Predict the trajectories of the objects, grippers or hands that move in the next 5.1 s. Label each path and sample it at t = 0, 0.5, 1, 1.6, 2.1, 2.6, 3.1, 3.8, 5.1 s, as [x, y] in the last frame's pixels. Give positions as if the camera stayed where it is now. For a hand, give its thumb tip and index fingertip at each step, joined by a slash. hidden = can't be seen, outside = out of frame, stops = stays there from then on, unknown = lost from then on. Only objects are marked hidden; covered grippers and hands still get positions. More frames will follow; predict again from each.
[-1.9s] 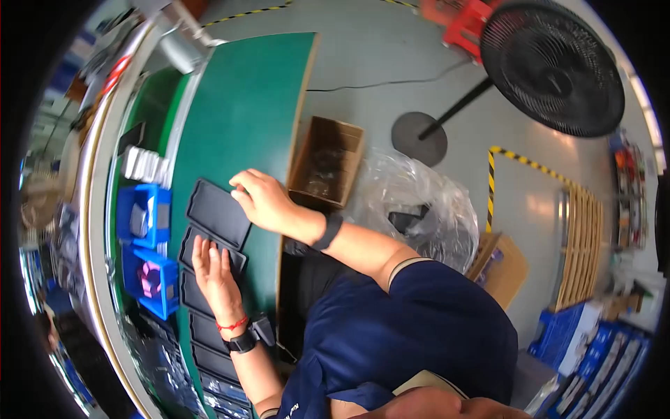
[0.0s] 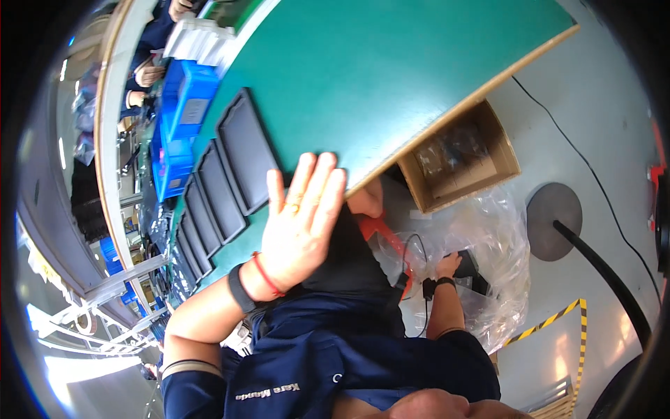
stack of black trays: hidden hidden hidden hidden [453, 262] [448, 266] [509, 260] [236, 25] [236, 25]
left hand: [321, 212]/[336, 170] [370, 197]/[373, 160] [402, 203]/[412, 156] [352, 183]/[370, 144] [288, 202]/[304, 162] [290, 217]/[299, 175] [331, 209]/[341, 162] [342, 228]/[348, 163] [319, 230]/[340, 188]
right hand: [444, 254]/[455, 250] [419, 189]/[424, 188] [463, 270]/[467, 269] [444, 299]/[445, 297] [462, 268]/[466, 265] [464, 264]/[470, 256] [526, 289]/[539, 264] [505, 269]/[493, 274] [458, 284]/[451, 270]

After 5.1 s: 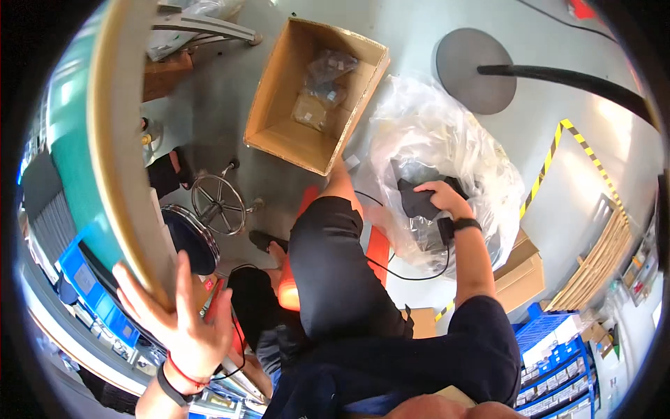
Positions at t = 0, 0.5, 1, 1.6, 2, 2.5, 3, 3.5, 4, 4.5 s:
black plastic tray: [116, 284] [116, 284] [116, 284] [116, 284] [116, 284] [116, 284] [116, 284] [113, 283] [174, 358] [180, 375]
black plastic tray: [143, 315] [143, 315] [143, 315] [143, 315] [143, 315] [143, 315] [143, 315] [143, 315] [188, 362] [195, 385]
black plastic tray: [156, 334] [156, 334] [156, 334] [156, 334] [156, 334] [156, 334] [156, 334] [156, 334] [196, 378] [200, 412]
black plastic tray: [170, 355] [170, 355] [170, 355] [170, 355] [170, 355] [170, 355] [170, 355] [170, 355] [210, 385] [220, 389]
black plastic tray: hidden hidden hidden hidden hidden hidden [184, 384] [188, 387] [211, 399] [221, 403]
black tray with silver bag: hidden hidden hidden hidden hidden hidden [202, 375] [202, 375] [221, 399] [230, 406]
black tray with silver bag: hidden hidden hidden hidden hidden hidden [209, 380] [209, 380] [223, 408] [233, 416]
black tray with silver bag: hidden hidden hidden hidden hidden hidden [219, 385] [219, 385] [227, 415] outside
tall stack of black trays: [421, 199] [425, 265] [33, 209] stops
stack of black trays: hidden hidden hidden hidden [413, 179] [481, 165] hidden hidden hidden hidden
left hand: [215, 294]/[178, 257] [249, 290]/[171, 273] [80, 247]/[37, 256] [179, 319]/[122, 288] [184, 315]/[142, 272] [233, 275]/[180, 221] [226, 370]/[182, 345] [214, 348]/[193, 344] [240, 369]/[223, 366] [247, 379]/[230, 379]
right hand: [433, 199]/[416, 191] [580, 230]/[574, 96] [421, 119]/[416, 138] [410, 203]/[410, 183] [413, 198]/[427, 189] [500, 136]/[525, 90] unknown

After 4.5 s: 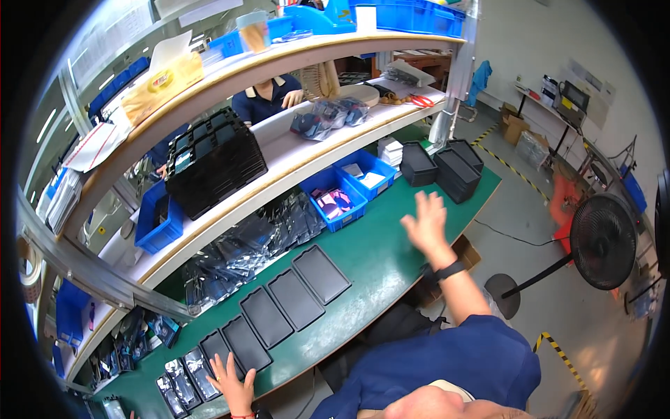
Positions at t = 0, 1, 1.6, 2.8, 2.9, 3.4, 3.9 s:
black plastic tray: [246, 345] [263, 307] stops
black plastic tray: [219, 354] [239, 322] stops
black tray with silver bag: [202, 373] [217, 342] stops
black tray with silver bag: [183, 383] [190, 363] stops
black tray with silver bag: [171, 396] [200, 369] hidden hidden hidden hidden hidden
stack of black trays: [467, 156] [487, 145] [391, 230] [425, 187] [429, 182] stops
black plastic tray: hidden hidden hidden hidden hidden [330, 268] [327, 287]
black plastic tray: hidden hidden hidden [346, 241] [340, 249] [348, 249] [388, 219]
left hand: [256, 377]/[232, 360] [408, 266]/[405, 256] [395, 244]/[391, 249] [347, 258]/[351, 259] [342, 266]/[346, 268] [352, 272]/[353, 284] [358, 271]/[352, 285]
right hand: [406, 221]/[422, 195] [505, 158]/[501, 162] [404, 240]/[411, 228] [421, 221]/[417, 197] [400, 238]/[396, 220] [350, 264]/[362, 268] [392, 232]/[400, 238]

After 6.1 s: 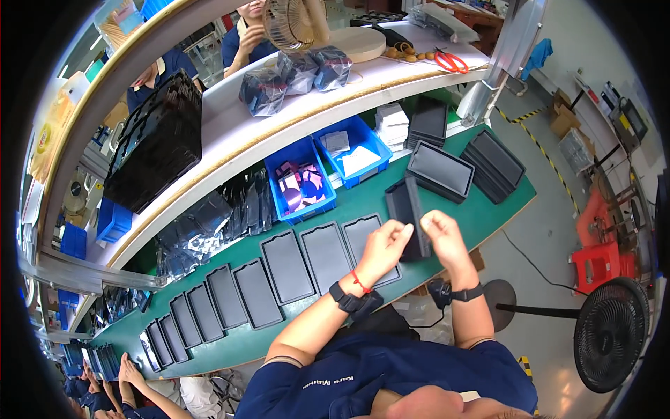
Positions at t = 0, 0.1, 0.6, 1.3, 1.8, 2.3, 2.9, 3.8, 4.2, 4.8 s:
black plastic tray: [328, 259] [328, 259] [328, 259] [322, 245] [325, 257] stops
black plastic tray: [398, 209] [396, 213] [391, 227] [405, 233] stops
black plastic tray: [412, 217] [412, 221] [438, 228] [444, 242] stops
bunch of pink and purple cards: hidden hidden hidden hidden [304, 182] [326, 160] [328, 118] [201, 368] [191, 366] [191, 366]
pink and purple card: hidden hidden hidden hidden hidden hidden hidden hidden [178, 342] [160, 338]
left hand: [407, 231]/[396, 241] [417, 227]/[410, 241] [420, 243]/[409, 234] [180, 322]/[164, 328] unknown
right hand: [427, 217]/[426, 224] [420, 228]/[420, 236] [458, 224]/[459, 220] [308, 308]/[285, 287] [311, 195]/[305, 179] [323, 163]/[315, 150] [321, 123]/[324, 116] [192, 361]/[190, 356] [181, 348]/[172, 343] [181, 355]/[179, 346]

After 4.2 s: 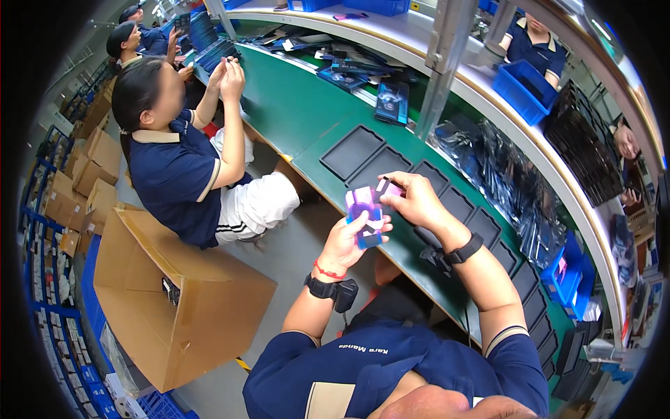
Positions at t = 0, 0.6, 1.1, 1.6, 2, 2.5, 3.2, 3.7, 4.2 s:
bunch of pink and purple cards: [364, 216] [346, 206] [343, 204] [381, 214] [399, 219] [433, 233] [474, 258] [500, 275] [521, 304]
pink and purple card: [390, 190] [355, 148] stops
left hand: [365, 213]/[379, 209] [353, 205]/[356, 201] [346, 208]/[348, 198] [387, 220]/[387, 210] [407, 226]/[409, 218] [439, 238]/[442, 231] [477, 270]/[478, 257] [500, 287]/[502, 276] [516, 312]/[521, 303]
right hand: [385, 197]/[383, 181] [355, 190]/[363, 182] [383, 176]/[392, 159] [420, 192]/[431, 177] [449, 205]/[460, 192] [476, 238]/[485, 229] [495, 271]/[507, 266] [516, 287]/[526, 286] [526, 314]/[529, 317]

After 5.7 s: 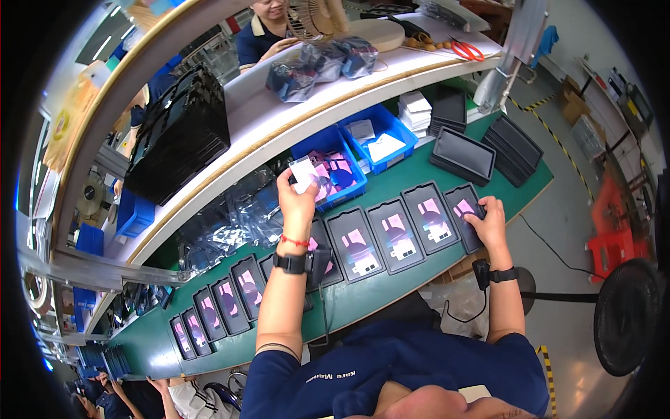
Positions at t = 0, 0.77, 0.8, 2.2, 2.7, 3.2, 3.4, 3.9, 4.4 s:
bunch of pink and purple cards: [307, 176] [322, 173] [322, 173] hidden hidden hidden hidden hidden hidden
pink and purple card: [466, 212] hidden hidden [194, 375] stops
bunch of white packets: hidden hidden hidden [223, 330] [204, 364] [202, 355] [202, 358] [207, 342] [208, 335]
white packet: hidden hidden hidden [215, 328] [177, 347] stops
white packet: hidden hidden hidden hidden hidden [195, 343] [194, 329] [187, 334] [187, 334]
white packet: hidden hidden hidden hidden hidden hidden hidden [206, 334] [200, 314]
left hand: [315, 185]/[294, 171] [319, 220]/[301, 196] [315, 223]/[298, 202] [225, 336]/[218, 328] [206, 367]/[199, 364] [206, 358]/[200, 354] [204, 361]/[198, 358] [209, 345]/[203, 341] [210, 339]/[204, 334]
right hand: [468, 217]/[481, 204] [346, 129]/[355, 108] [347, 130]/[353, 110] [222, 318]/[224, 314] [187, 335]/[187, 329] [198, 338]/[196, 333] [198, 324]/[194, 315] [206, 331]/[201, 326] [210, 323]/[204, 315]

